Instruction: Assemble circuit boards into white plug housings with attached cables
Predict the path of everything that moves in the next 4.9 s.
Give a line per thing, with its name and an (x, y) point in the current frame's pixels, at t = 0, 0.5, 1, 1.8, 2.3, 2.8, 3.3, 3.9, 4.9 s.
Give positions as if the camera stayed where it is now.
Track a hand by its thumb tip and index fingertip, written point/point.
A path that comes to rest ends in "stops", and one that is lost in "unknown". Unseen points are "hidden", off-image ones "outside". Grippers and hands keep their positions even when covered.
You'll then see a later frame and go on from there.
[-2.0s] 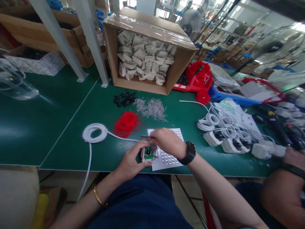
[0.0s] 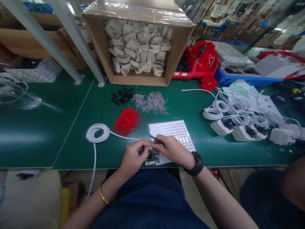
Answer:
white housing with green circuit board and attached cable: (152, 156) (152, 155) (152, 152) (152, 153) (153, 156) (152, 157) (153, 143) (150, 150) (148, 147)
black tweezers: (157, 140) (161, 144) (164, 148) (164, 153) (174, 135) (193, 144) (189, 122) hidden (157, 148)
left hand: (149, 147)/(153, 147) (147, 146)/(146, 145) (149, 155)/(147, 144) (152, 164)/(147, 140) (150, 165)/(152, 149) (154, 169)/(151, 146) (155, 155)/(153, 134) (154, 165)/(152, 141) (152, 158)/(148, 138)
right hand: (153, 145)/(154, 147) (156, 146)/(155, 151) (157, 152)/(153, 146) (154, 160)/(153, 146) (165, 136)/(161, 134) (188, 140)/(181, 141) (183, 116)/(174, 122) (130, 98)/(130, 96) (154, 148)/(150, 148)

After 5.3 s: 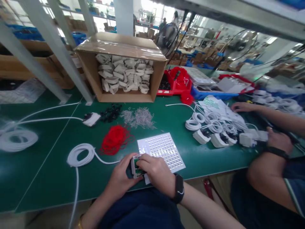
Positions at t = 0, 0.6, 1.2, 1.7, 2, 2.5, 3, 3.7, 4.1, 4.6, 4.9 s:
white housing with green circuit board and attached cable: (137, 166) (137, 166) (144, 161) (145, 161) (145, 160) (145, 160) (133, 157) stops
black tweezers: hidden hidden (165, 140) (164, 139) (164, 139) (164, 140) (168, 141) (158, 160) stops
small black plastic part: (138, 165) (142, 160) (146, 159) (146, 159) (145, 158) (145, 159) hidden hidden hidden hidden hidden
left hand: (141, 175)/(137, 156) (141, 174)/(138, 157) (146, 175)/(145, 158) (146, 174)/(145, 158) (146, 174)/(144, 159) (147, 174)/(145, 158) (141, 170)/(131, 149) stops
right hand: (142, 168)/(135, 167) (138, 163)/(143, 158) (152, 138)/(155, 139) (153, 137)/(154, 140) (152, 138)/(154, 141) (153, 137)/(154, 140) (158, 141)/(160, 140) (147, 159)/(149, 158) (146, 160)/(149, 159) stops

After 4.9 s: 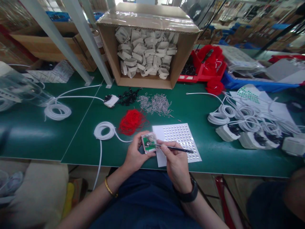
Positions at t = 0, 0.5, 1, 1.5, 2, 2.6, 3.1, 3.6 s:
black tweezers: (176, 149) (172, 158) (174, 152) (175, 159) (182, 152) (178, 151) (176, 155) (175, 156)
left hand: (156, 154)/(147, 134) (156, 155)/(146, 134) (157, 158)/(148, 135) (156, 158)/(149, 138) (157, 159)/(150, 138) stops
right hand: (162, 146)/(164, 145) (159, 152)/(160, 151) (159, 149)/(160, 147) (160, 153)/(158, 150) (164, 153)/(167, 150) (160, 151)/(161, 151) (160, 152)/(159, 154) (159, 152)/(159, 155)

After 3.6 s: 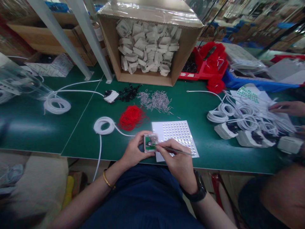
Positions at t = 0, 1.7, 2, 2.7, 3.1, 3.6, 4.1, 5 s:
white housing with green circuit board and attached cable: (151, 142) hidden hidden hidden (154, 138) (159, 143) (155, 139) (147, 140)
black tweezers: (173, 150) (276, 156) (210, 98) (195, 105) (191, 141) hidden hidden hidden
white plastic housing cover: hidden hidden hidden (176, 106) (184, 143) (171, 133) (163, 133) (148, 138)
right hand: (159, 147)/(158, 149) (277, 147)/(239, 143) (197, 95)/(199, 105) (180, 105)/(180, 109) (191, 151)/(189, 132) (176, 126)/(166, 126) (164, 136)/(159, 126) (145, 145)/(148, 139)

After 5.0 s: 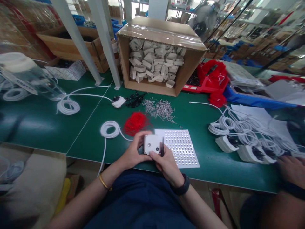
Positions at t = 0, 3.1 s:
left hand: (152, 157)/(149, 134) (135, 119)/(135, 119)
right hand: (150, 151)/(152, 146) (185, 123)/(181, 124)

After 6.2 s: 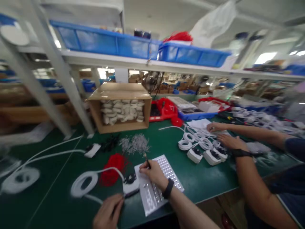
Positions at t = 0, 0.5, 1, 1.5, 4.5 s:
black tweezers: (148, 163) (141, 165) (140, 166) (140, 165) (129, 180)
left hand: (120, 204)/(124, 202) (121, 198)/(124, 198) (125, 195)/(122, 200) (127, 198)/(124, 176) (76, 185)/(70, 186)
right hand: (139, 173)/(139, 171) (136, 173)/(135, 174) (135, 170)/(134, 172) (135, 171)/(134, 173) (135, 191)/(126, 175)

